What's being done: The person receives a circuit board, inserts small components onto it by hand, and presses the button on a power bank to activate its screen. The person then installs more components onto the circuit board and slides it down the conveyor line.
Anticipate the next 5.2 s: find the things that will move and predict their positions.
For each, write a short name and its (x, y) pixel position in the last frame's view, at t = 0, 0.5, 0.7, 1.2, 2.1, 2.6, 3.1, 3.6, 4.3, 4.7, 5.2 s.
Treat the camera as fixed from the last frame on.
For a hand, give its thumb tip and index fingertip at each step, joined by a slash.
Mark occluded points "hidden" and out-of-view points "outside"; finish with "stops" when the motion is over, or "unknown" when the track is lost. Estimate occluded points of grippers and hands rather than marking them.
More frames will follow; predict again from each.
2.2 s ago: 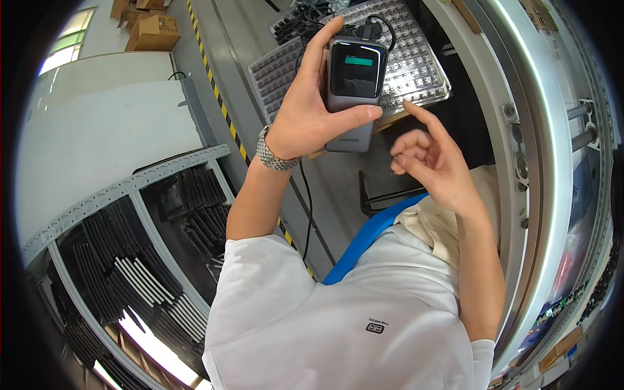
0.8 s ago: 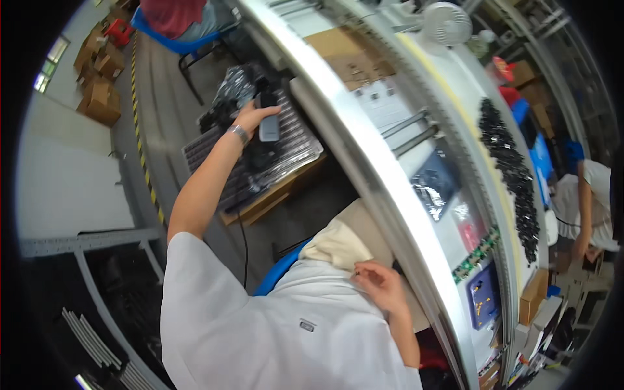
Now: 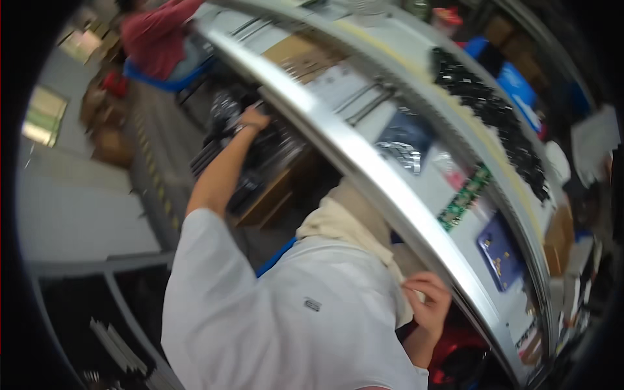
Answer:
small black component: hidden hidden (502, 251) (488, 215) (464, 216) (458, 217) (459, 216) (458, 207) stops
small black component: hidden hidden hidden hidden hidden hidden hidden (470, 167) (446, 176) (450, 186) (451, 185)
left hand: (274, 116)/(257, 112) (243, 135)/(238, 115) (246, 133)/(236, 117) (311, 59)/(315, 52) (484, 129)/(485, 128) (458, 140)/(457, 143) (463, 149)/(462, 151) (463, 169)/(469, 167) (441, 180)/(450, 178) (442, 187)/(450, 187) (441, 186)/(448, 187)
right hand: (403, 293)/(403, 286) (468, 296)/(474, 289) (498, 261)/(501, 252) (488, 227)/(490, 218) (467, 230)/(468, 222) (459, 229)/(460, 221) (461, 229)/(461, 220) (520, 191)/(525, 186) (515, 196)/(515, 191) (520, 205)/(519, 202) (519, 202)/(518, 200)

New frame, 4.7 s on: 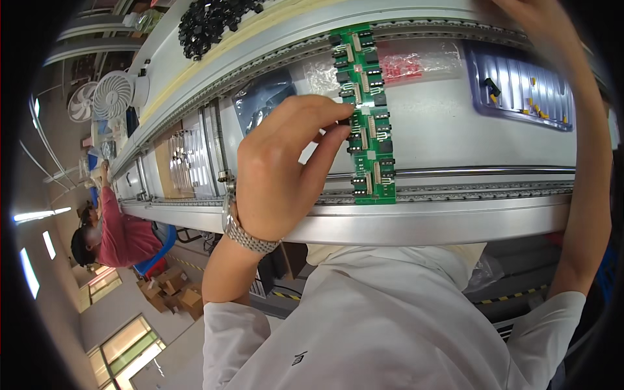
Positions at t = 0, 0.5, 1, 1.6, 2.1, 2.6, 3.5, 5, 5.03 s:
long green circuit board: (366, 110) (366, 110) (366, 110) (366, 110) (366, 110) (366, 110) (366, 110) (399, 112) (403, 110)
small black component: hidden hidden outside (439, 118) (398, 199) (399, 193) (387, 189) hidden hidden
left hand: (337, 136)/(345, 124) (336, 133)/(345, 123) (260, 36)/(258, 29) (277, 15)/(277, 13) (275, 14)/(282, 11) outside (339, 183)/(347, 175) (373, 112)/(382, 130) (377, 111)/(385, 128)
right hand: (497, 0)/outside outside outside (459, 131)/(440, 109) (417, 210)/(407, 206) (422, 206)/(412, 199) (467, 59)/(465, 57) (521, 162)/(518, 137) (523, 163)/(520, 137)

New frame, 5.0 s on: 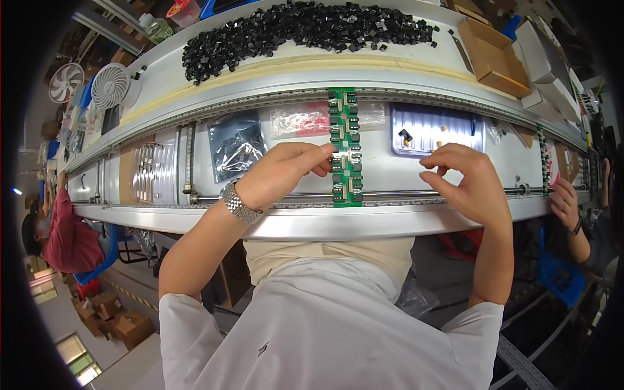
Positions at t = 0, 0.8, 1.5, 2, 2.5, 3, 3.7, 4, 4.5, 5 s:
long green circuit board: (345, 146) (405, 147) (466, 152) (501, 153) (516, 156) (530, 156) (552, 168) hidden hidden hidden
left hand: (328, 146)/(331, 162) (397, 152)/(383, 170) (462, 165)/(440, 177) (496, 173)/(473, 180) (511, 171)/(488, 177) (530, 175)/(506, 174) (533, 187)/(517, 182) (306, 134)/(314, 119) (149, 219)/(147, 212) (170, 264)/(165, 255)
right hand: (430, 182)/(427, 165) (439, 267)/(444, 252) (447, 282)/(455, 268) (455, 284)/(464, 272) (462, 289)/(470, 278) (467, 290)/(473, 280) (478, 260)/(477, 257) (473, 219)/(470, 213) (133, 146)/(139, 150) (109, 159)/(113, 162)

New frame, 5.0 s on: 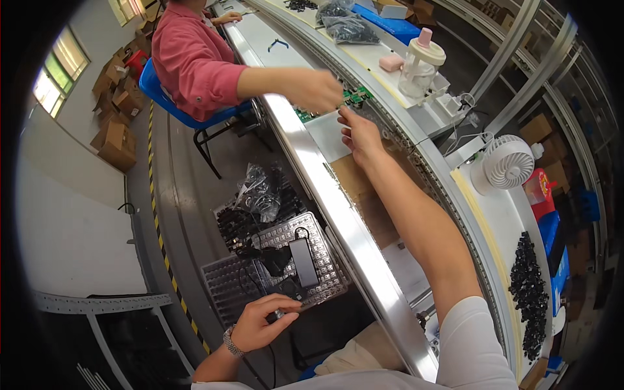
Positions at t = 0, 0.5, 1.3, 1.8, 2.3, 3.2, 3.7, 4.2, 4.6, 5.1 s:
long green circuit board: (339, 101) (334, 104) (511, 352) outside (486, 383) (484, 379) stops
small black component: hidden hidden hidden hidden hidden hidden (524, 349) (521, 361) (508, 371) (499, 369)
small black component: hidden hidden hidden hidden hidden hidden hidden (530, 343) (516, 355) (513, 352)
left hand: (294, 318)/(300, 307) (294, 317)/(299, 306) (413, 357)/(424, 350) (515, 338)/(518, 329) (512, 311)/(513, 304) (511, 308)/(511, 301) (523, 339)/(525, 336) (525, 343)/(529, 340) (514, 356)/(517, 350) (507, 348)/(512, 344)
right hand: (343, 111)/(338, 116) (345, 104)/(342, 111) (513, 328)/(510, 337) (479, 387)/(474, 389) (478, 379)/(473, 380) (477, 379)/(473, 378) (524, 353)/(527, 349) (518, 364)/(519, 360) (504, 373)/(508, 366) (494, 374)/(498, 368)

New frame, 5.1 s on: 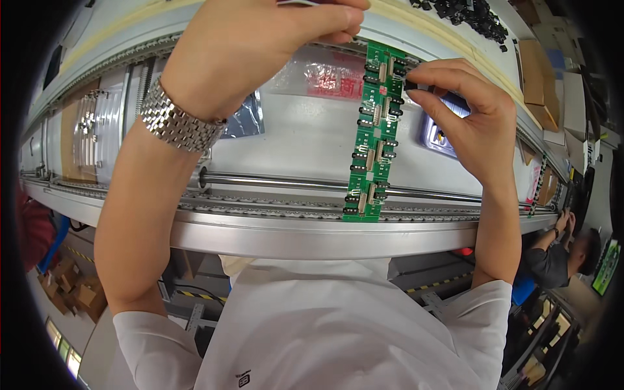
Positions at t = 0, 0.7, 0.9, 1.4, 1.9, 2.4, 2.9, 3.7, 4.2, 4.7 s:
small black component: (409, 85) (397, 83) (401, 86) stops
small black component: (375, 25) (366, 30) (364, 32) (371, 52) (377, 52) stops
small black component: hidden hidden hidden hidden hidden (488, 57) (490, 68) (400, 125) (393, 125) (396, 130)
small black component: hidden hidden hidden hidden hidden hidden (421, 3) (373, 61) (376, 52) (371, 83)
left hand: (349, 32)/(361, 17) (290, 45)/(306, 35) (323, 44)/(340, 36) (358, 48)/(371, 47) (372, 32)/(385, 28) (410, 3)/(406, 1) (415, 6)/(418, 6) (353, 77)/(360, 60) (320, 55)/(326, 40) (352, 84)/(364, 72)
right hand: (419, 103)/(410, 85) (414, 98)/(405, 85) (436, 79)/(429, 64) (484, 61)/(486, 54) (487, 57)/(486, 50) (489, 64)/(486, 54) (486, 79)/(483, 61) (417, 141)/(409, 131) (413, 138)/(404, 131) (475, 74)/(475, 59)

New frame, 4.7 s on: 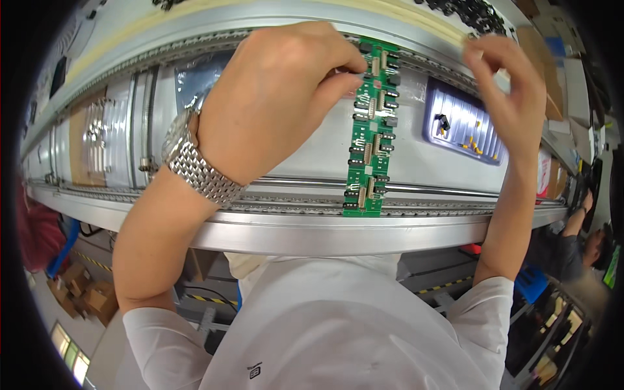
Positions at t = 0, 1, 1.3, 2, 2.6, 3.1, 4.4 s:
small black component: hidden (479, 31) (473, 46) (389, 167) (383, 163) (383, 163) hidden
left hand: (344, 79)/(354, 66) (337, 48)/(342, 36) outside (283, 58)/(284, 58) (350, 110)/(355, 109) (348, 114)/(358, 105) outside
right hand: (469, 61)/(468, 46) (473, 40)/(470, 29) (473, 58)/(466, 44) (410, 170)/(405, 163) (465, 40)/(469, 28) (448, 26)/(448, 31) (429, 3)/(437, 9)

